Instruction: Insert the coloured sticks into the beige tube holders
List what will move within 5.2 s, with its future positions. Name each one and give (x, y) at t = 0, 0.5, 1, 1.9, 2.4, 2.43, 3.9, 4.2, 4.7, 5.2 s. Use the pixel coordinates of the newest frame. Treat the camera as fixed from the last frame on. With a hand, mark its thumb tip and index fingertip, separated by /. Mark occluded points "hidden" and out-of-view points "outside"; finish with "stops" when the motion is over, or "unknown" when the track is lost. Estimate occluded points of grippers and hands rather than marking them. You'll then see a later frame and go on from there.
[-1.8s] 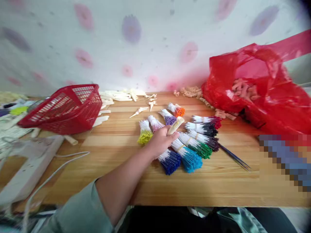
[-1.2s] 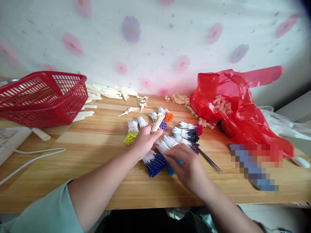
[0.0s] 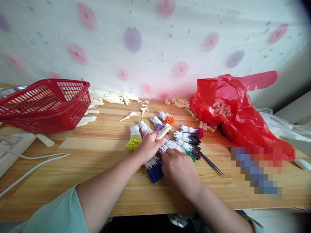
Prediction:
beige slotted tube holder: (163, 132) (166, 140) (157, 132) (160, 144) (163, 147) (163, 147) (167, 132) stops
dark blue tipped stick: hidden hidden (171, 135) (205, 150) (194, 152) (193, 150) (170, 133) stops
left hand: (167, 139)/(163, 143) (172, 146)/(167, 146) (168, 141)/(163, 149) (167, 143)/(165, 147) (171, 147)/(165, 150) (171, 147)/(165, 150) (164, 135)/(161, 131) stops
right hand: (167, 161)/(166, 165) (180, 145)/(178, 149) (173, 138)/(170, 136) (206, 152)/(207, 153) (202, 160)/(202, 159) (200, 159)/(200, 157) (179, 134)/(177, 137) (178, 134)/(175, 136) (177, 133)/(176, 138) (178, 132)/(176, 135)

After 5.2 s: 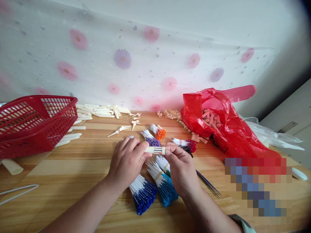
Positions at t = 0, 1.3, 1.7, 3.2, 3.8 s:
beige slotted tube holder: (155, 150) (153, 164) (154, 165) (156, 166) (157, 164)
dark blue tweezers: (208, 183) (207, 177) hidden (208, 204) (206, 177)
left hand: (151, 152)/(148, 147) (145, 167)/(154, 178) (148, 168)/(155, 177) (153, 168)/(155, 177) (162, 171)/(157, 174)
right hand: (166, 150)/(165, 152) (212, 179)/(207, 178) unknown

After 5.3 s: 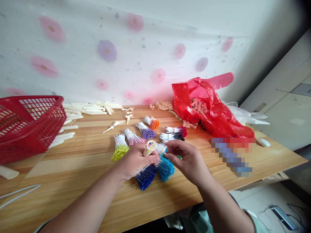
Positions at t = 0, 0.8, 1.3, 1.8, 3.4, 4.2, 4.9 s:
beige slotted tube holder: (150, 148) (149, 154) (150, 156) (156, 150) (166, 165) (156, 149) (138, 141)
light blue tipped stick: (164, 153) (163, 156) (161, 160) (165, 152) hidden hidden hidden
green tipped stick: hidden hidden hidden hidden hidden (165, 151) (154, 143)
left hand: (161, 158)/(157, 164) (154, 151)/(156, 152) (156, 150)/(156, 152) (155, 154)/(158, 144) (160, 160)/(163, 162) (161, 155)/(157, 159) (153, 147)/(152, 151)

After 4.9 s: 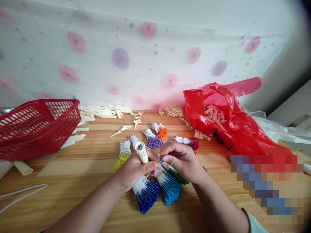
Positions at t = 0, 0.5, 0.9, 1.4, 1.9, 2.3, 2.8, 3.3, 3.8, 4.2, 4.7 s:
beige slotted tube holder: (142, 153) (151, 161) (153, 164) (156, 155) (157, 156) (158, 155) (156, 160) (156, 164) (157, 165) (158, 166) (158, 163)
green tipped stick: (159, 159) (192, 176) (177, 171) (172, 159) (159, 157) hidden hidden hidden hidden hidden hidden
dark blue tweezers: (221, 190) (221, 190) (221, 190) (221, 190) (221, 190) (216, 183) (212, 179) (249, 226) (208, 200) (206, 198) (210, 201)
left hand: (158, 163)/(157, 167) (158, 158)/(156, 161) (160, 159)/(158, 163) (158, 160)/(158, 149) (154, 157)/(155, 148) (152, 157)/(157, 159) (150, 166)/(156, 170) (153, 168)/(156, 172) (153, 170)/(158, 173) (156, 171)/(161, 171) (155, 169)/(161, 168)
right hand: (162, 159)/(162, 159) (203, 189)/(208, 187) (183, 183)/(183, 182) (173, 163)/(170, 160) (170, 158)/(168, 161) (193, 153)/(189, 152) (221, 186)/(214, 182) (210, 207)/(212, 210) (189, 189)/(186, 189) (188, 186)/(184, 188) (190, 186)/(186, 185)

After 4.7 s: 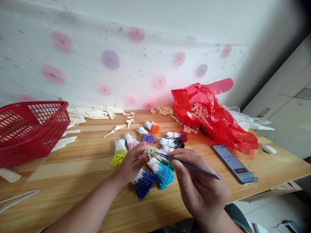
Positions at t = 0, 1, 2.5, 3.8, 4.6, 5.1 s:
beige slotted tube holder: (151, 152) (157, 153) (162, 144) (151, 145) (157, 145) (161, 141)
dark brown tipped stick: hidden hidden (196, 149) (205, 144) (172, 142) hidden
dark blue tweezers: (188, 165) (189, 181) stops
left hand: (149, 156)/(154, 158) (161, 155)/(163, 156) (170, 146)/(170, 147) (160, 139)/(159, 142) (164, 142)/(162, 142) (160, 140)/(158, 138)
right hand: (176, 161)/(173, 159) (195, 166)/(192, 166) (197, 150)/(200, 153) (210, 152)/(222, 143) (175, 146)/(174, 144) (173, 139)/(172, 141)

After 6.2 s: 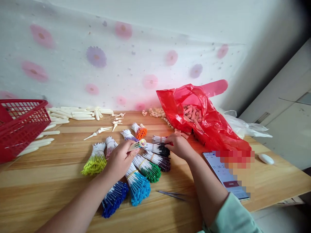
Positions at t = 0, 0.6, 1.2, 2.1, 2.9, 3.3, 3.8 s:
beige slotted tube holder: (139, 145) (143, 153) (155, 161) (131, 148) (139, 159) (141, 164) (144, 158)
black tipped stick: hidden hidden (167, 131) (142, 149) (171, 165) (157, 166) (146, 159)
left hand: (137, 148)/(136, 148) (139, 155)/(142, 154) (150, 159)/(152, 157) (142, 154)/(139, 158) (147, 160)/(143, 164) (148, 161)/(144, 165) (144, 159)/(142, 155)
right hand: (167, 145)/(165, 146) (165, 145)/(164, 148) (173, 133)/(171, 137) (144, 152)/(141, 151) (184, 177)/(183, 167) (161, 173)/(155, 170) (156, 162)/(152, 163)

